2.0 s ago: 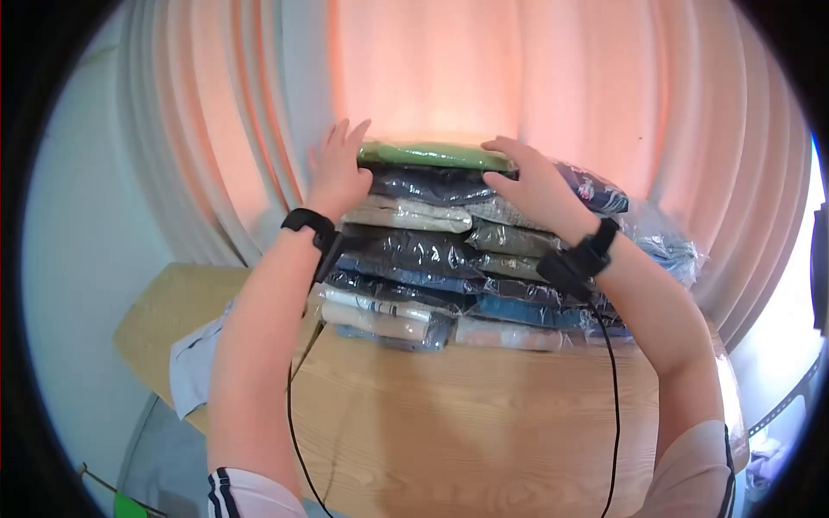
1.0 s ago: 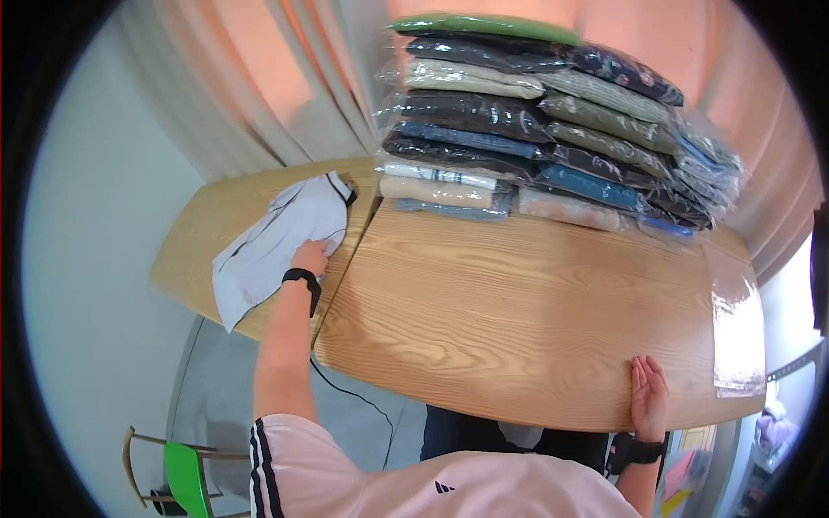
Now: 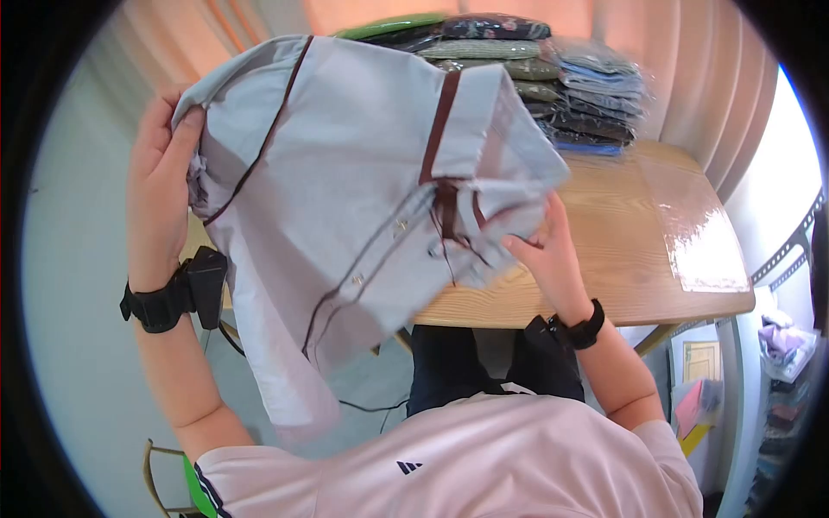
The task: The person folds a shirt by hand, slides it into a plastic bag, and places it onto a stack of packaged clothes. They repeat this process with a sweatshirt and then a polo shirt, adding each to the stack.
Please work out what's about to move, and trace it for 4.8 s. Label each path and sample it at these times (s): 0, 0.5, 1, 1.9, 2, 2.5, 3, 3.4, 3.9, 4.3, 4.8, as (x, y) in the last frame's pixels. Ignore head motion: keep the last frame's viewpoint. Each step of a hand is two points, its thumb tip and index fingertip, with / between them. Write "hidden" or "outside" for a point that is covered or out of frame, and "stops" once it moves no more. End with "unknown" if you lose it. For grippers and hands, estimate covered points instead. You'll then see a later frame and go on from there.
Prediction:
light grey shirt with brown trim and bow: (352, 207) (338, 162) (503, 234) (516, 242) (516, 242) (516, 242) (504, 253) (487, 278) (491, 257) stops
clear plastic bag: (697, 233) (697, 233) (697, 233) (722, 220) (722, 224) (693, 231) (676, 224) stops
left hand: (194, 108)/(208, 96) (171, 75)/(175, 75) (569, 340)/(584, 315) (432, 327)/(431, 286) (439, 318)/(434, 284) (423, 324)/(426, 288) (409, 321)/(418, 298) (386, 337)/(398, 310) (371, 285)/(373, 292) (379, 284)/(374, 287) (383, 283)/(373, 288)
right hand: (515, 232)/(539, 190) (505, 110)/(490, 98) (660, 209)/(656, 193) (697, 244)/(711, 239) (700, 247)/(711, 241) (666, 286)/(675, 266) (591, 328)/(576, 291) (595, 321)/(576, 295) (597, 285)/(601, 289) (593, 262)/(600, 274) (566, 293)/(558, 270)

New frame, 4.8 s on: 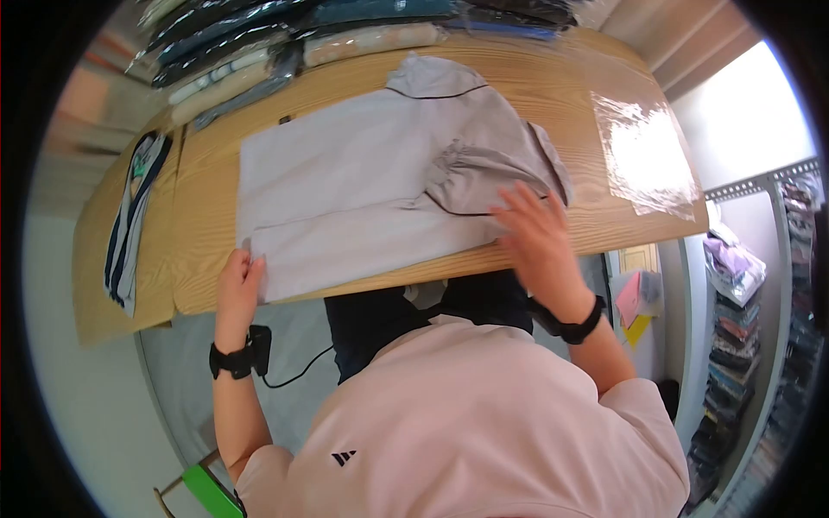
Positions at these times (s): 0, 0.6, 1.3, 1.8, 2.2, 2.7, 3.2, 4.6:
light grey shirt with brown trim and bow: (395, 181) (400, 181) (393, 184) (377, 178) (376, 173) (375, 205) (394, 204) (390, 201)
left hand: (260, 259)/(251, 270) (258, 256)/(250, 266) (252, 259)/(242, 256) (222, 163)/(221, 139) (257, 149)/(259, 132) (240, 238)/(243, 229) (248, 244)/(256, 235) (241, 251)/(255, 228)
right hand: (508, 239)/(496, 209) (546, 197)/(554, 191) (547, 236)/(533, 222) (481, 53)/(481, 46) (447, 79)/(456, 67) (515, 175)/(494, 153) (536, 115)/(511, 100) (467, 227)/(458, 187)

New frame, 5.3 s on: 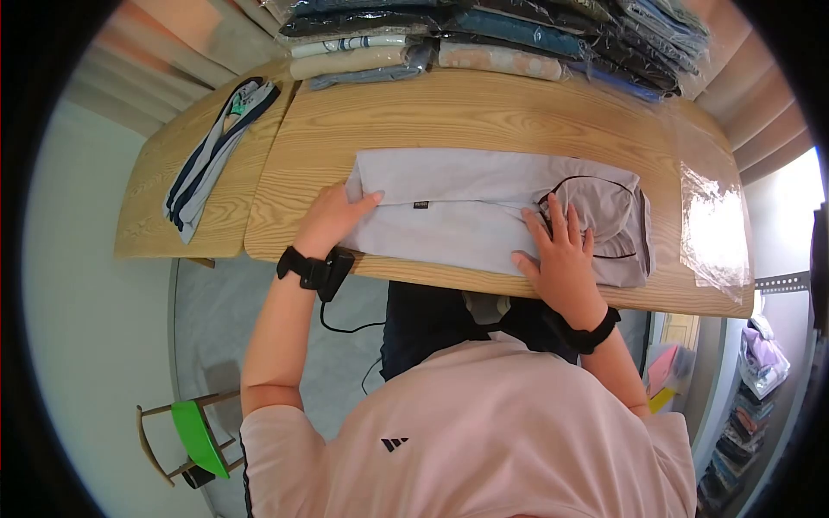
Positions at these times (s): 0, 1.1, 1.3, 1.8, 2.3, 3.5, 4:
light grey shirt with brown trim and bow: (492, 215) (493, 227) (486, 231) (612, 238) (664, 254) (575, 229) (578, 222)
left hand: (381, 196)/(363, 202) (350, 210)/(361, 196) (340, 207)/(355, 194) (501, 139)/(506, 141) (597, 212)/(603, 184) (527, 301)/(549, 247) (505, 274)/(519, 208)
right hand: (524, 257)/(532, 214) (477, 258)/(487, 216) (468, 265)/(475, 222) (492, 275)/(497, 238) (507, 268)/(511, 239) (589, 168)/(588, 161) (551, 266)/(557, 216)

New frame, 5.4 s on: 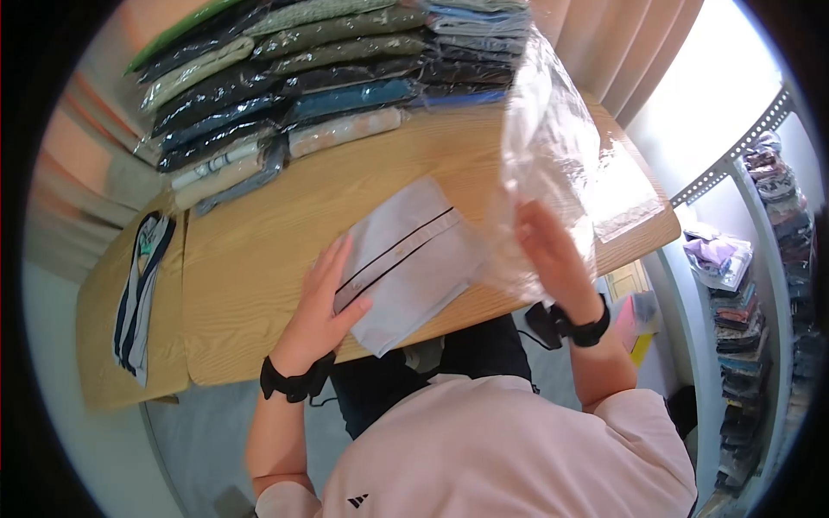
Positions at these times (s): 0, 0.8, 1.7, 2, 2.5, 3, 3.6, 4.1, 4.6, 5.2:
light grey shirt with brown trim and bow: (408, 265) (382, 279) (440, 259) (440, 270) (442, 274) (439, 235) (425, 251) (431, 286) (439, 262) (437, 263)
clear plastic bag: (547, 168) (290, 316) (284, 318) (286, 310) (286, 310) (286, 310) (286, 310) (286, 310) (286, 310) (299, 325)
left hand: (372, 303)/(349, 245) (236, 361)/(231, 339) (236, 375)/(227, 362) (261, 355)/(242, 322) (387, 242)/(396, 234) (362, 300)/(384, 279) (446, 319)/(454, 279) (429, 355)/(450, 322) (326, 374)/(304, 342) (338, 357)/(304, 337)
right hand: (516, 237)/(508, 207) (378, 230)/(371, 215) (480, 225)/(473, 230) (479, 247)/(466, 251) (484, 266)/(467, 242) (522, 217)/(503, 211) (497, 252)/(490, 240) (483, 247)/(449, 250) (493, 240)/(468, 243) (492, 233)/(465, 234)

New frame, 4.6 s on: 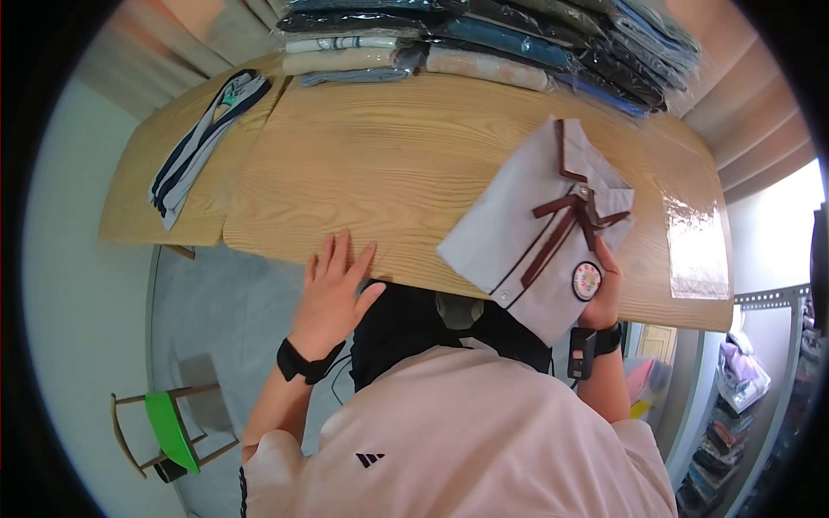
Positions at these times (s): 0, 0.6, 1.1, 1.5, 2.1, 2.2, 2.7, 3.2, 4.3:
light grey shirt with brown trim and bow: (544, 233) (545, 233) (445, 265) (414, 283) (369, 229) (360, 218) (365, 200) (298, 194) (281, 178)
clear plastic bag: (343, 220) (370, 228) (358, 226) (368, 226) (357, 220) (352, 219) (347, 240) (310, 238) (288, 243)
left hand: (377, 289)/(368, 247) (397, 277)/(373, 242) (333, 276)/(333, 222) (314, 273)/(311, 222) (318, 295)/(327, 249) (319, 297)/(329, 250) (348, 297)/(361, 241) (343, 324)/(354, 269) (259, 278)/(251, 266)
right hand: (596, 240)/(574, 230) (602, 233)/(578, 219) (504, 232)/(471, 239) (449, 240)/(428, 254) (403, 182)/(382, 198) (399, 176)/(376, 190) (416, 169)/(393, 169) (343, 159)/(319, 165) (380, 249)/(366, 247)

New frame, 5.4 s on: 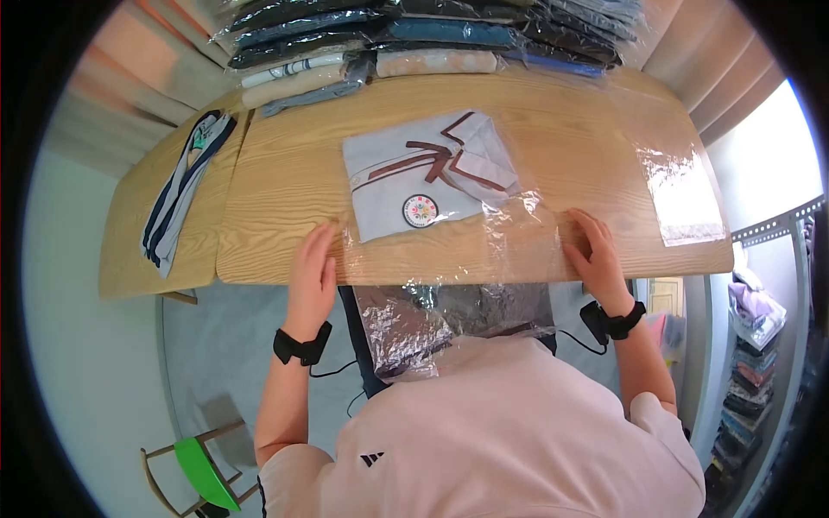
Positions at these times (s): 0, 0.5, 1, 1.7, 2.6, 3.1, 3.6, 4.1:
light grey shirt with brown trim and bow: (425, 175) (426, 180) (426, 209) (427, 210) (413, 210) stops
clear plastic bag: (447, 240) (443, 246) (442, 237) (432, 210) (419, 210) stops
left hand: (332, 258)/(324, 226) (357, 279)/(364, 262) (331, 248)/(346, 268) (338, 236)/(341, 259) (371, 239)/(356, 196) (401, 249)/(401, 193) unknown
right hand: (573, 243)/(575, 213) (544, 234)/(530, 223) (538, 219)/(537, 229) (537, 212)/(536, 221) (423, 239)/(420, 201) (422, 237)/(414, 197) (423, 236)/(416, 197) (472, 207)/(464, 172)

